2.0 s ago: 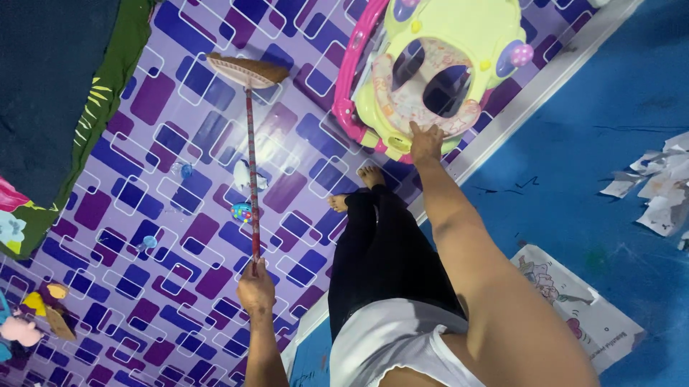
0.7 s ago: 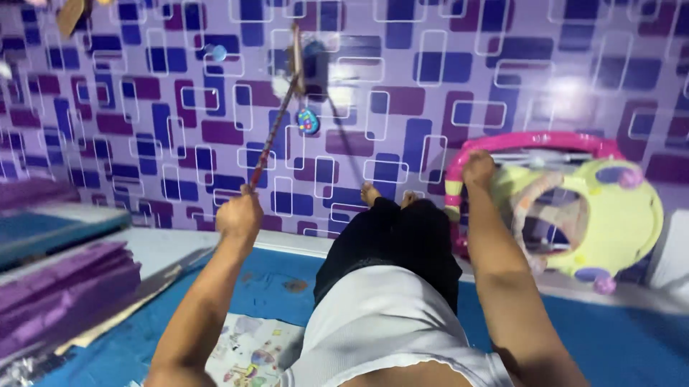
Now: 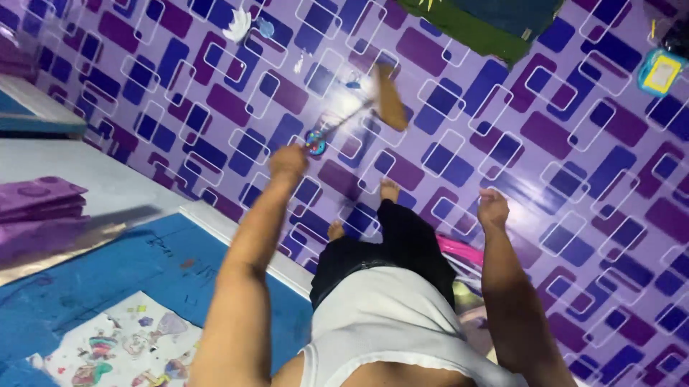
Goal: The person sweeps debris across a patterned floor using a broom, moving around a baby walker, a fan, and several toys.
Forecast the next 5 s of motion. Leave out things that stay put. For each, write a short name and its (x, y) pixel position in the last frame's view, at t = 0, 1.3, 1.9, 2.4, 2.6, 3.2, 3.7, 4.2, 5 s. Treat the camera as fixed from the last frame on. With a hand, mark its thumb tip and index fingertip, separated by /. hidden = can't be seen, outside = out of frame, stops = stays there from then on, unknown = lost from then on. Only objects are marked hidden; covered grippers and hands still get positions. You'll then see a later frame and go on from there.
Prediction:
broom with red handle: (353, 115) (272, 128) (275, 154) (287, 244) (301, 232) (330, 189) (224, 157) (273, 278) (133, 228)
left hand: (301, 159)/(298, 156) (278, 213)/(276, 215) (283, 236)/(282, 238) (293, 310)/(295, 315) (307, 283)/(313, 290) (304, 253)/(306, 249) (254, 231)/(253, 230) (284, 329)/(286, 332) (144, 258)/(150, 261)
right hand: (486, 191)/(480, 188) (486, 150)/(483, 147) (479, 152)/(474, 149) (467, 149)/(462, 147) (455, 145)/(451, 144) (422, 122)/(418, 120) (414, 123)/(410, 121) (269, 115)/(260, 115) (145, 84)/(144, 92)

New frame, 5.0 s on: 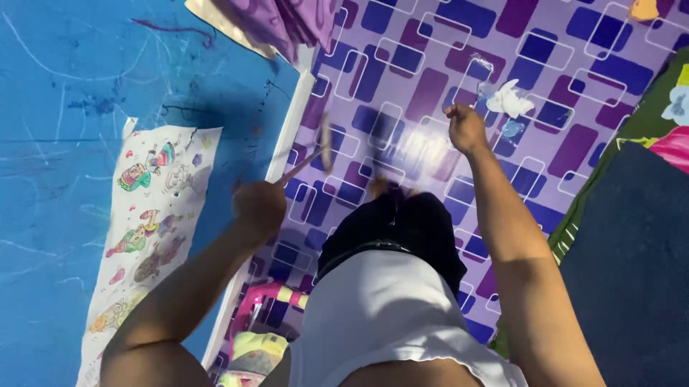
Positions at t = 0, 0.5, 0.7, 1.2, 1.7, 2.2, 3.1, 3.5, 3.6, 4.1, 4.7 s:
broom with red handle: (305, 163) (366, 60) (382, 4) outside outside outside (537, 24) outside (551, 3) (483, 82) outside
crumpled white tissue: (509, 100) (509, 100) (509, 100) (509, 100) (509, 100) (509, 100) (518, 72) outside outside stops
light blue plastic cup: (512, 129) (512, 129) (512, 129) (512, 129) (512, 129) (512, 129) (598, 30) outside outside stops
clear bluish plastic scrap: (483, 90) hidden hidden hidden hidden hidden (531, 63) (510, 54) (510, 54) (510, 54) outside
left hand: (279, 193)/(276, 195) (323, 111)/(322, 114) (343, 54)/(341, 61) outside outside outside outside outside outside (451, 28)/(447, 29) outside
right hand: (458, 117)/(448, 113) (470, 78)/(462, 77) (477, 51)/(469, 50) (499, 32)/(493, 30) outside (553, 62)/(557, 55) (464, 161)/(468, 159) (463, 183)/(468, 180) (465, 186)/(469, 185) (469, 187)/(474, 183) (466, 140)/(472, 135)

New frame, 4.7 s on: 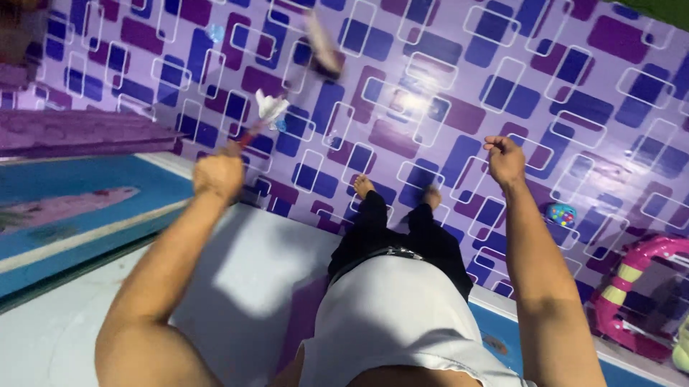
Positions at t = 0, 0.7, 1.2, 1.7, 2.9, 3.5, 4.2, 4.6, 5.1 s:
broom with red handle: (282, 104) (237, 133) (527, 72) outside outside outside outside (602, 43) outside
crumpled white tissue: (270, 106) (248, 95) (238, 77) stops
clear bluish plastic scrap: (280, 124) (243, 117) (250, 127) stops
left hand: (236, 157)/(229, 151) (208, 183)/(205, 177) (437, 104)/(439, 98) (545, 26)/(536, 32) outside outside/(481, 18) outside (571, 125)/(560, 123) (677, 121)/(659, 121)
right hand: (495, 151)/(488, 142) (483, 135)/(476, 126) (581, 74)/(579, 69) (679, 56)/(669, 50) outside outside outside outside outside

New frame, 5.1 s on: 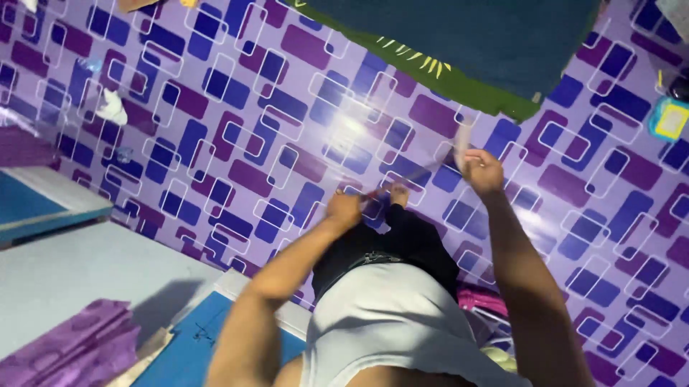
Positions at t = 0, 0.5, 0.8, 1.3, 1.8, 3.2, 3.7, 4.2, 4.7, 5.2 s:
broom with red handle: (415, 175) (307, 111) (135, 52) (178, 7) outside outside outside outside outside outside
left hand: (357, 210)/(354, 207) (270, 158)/(269, 157) (157, 109)/(160, 113) (151, 62)/(155, 67) outside/(54, 8) outside outside outside outside outside
right hand: (471, 157)/(465, 152) (440, 106)/(432, 104) (350, 23)/(341, 26) outside outside outside outside outside outside outside

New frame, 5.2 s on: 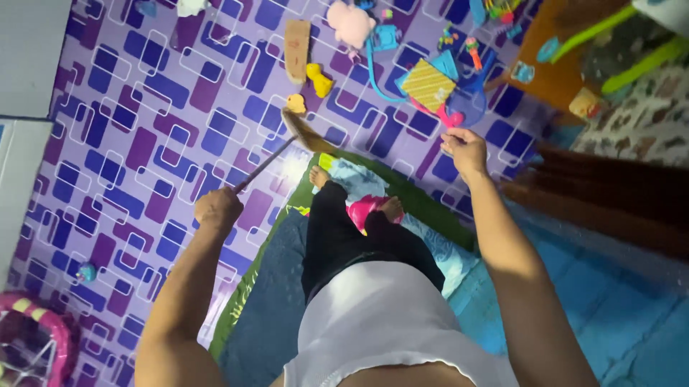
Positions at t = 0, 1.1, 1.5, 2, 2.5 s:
broom with red handle: (271, 159) (189, 33) (176, 125) (192, 66) (157, 118)
brown cardboard piece: (296, 49) (296, 49) (296, 49) outside outside
left hand: (231, 199)/(230, 197) (176, 115)/(171, 101) (175, 197)/(176, 196) (198, 130)/(203, 133) (140, 181)/(146, 184)
right hand: (448, 137)/(447, 132) (354, 79)/(354, 74) (328, 76)/(329, 72) (286, 39)/(286, 36) (249, 17)/(247, 16)

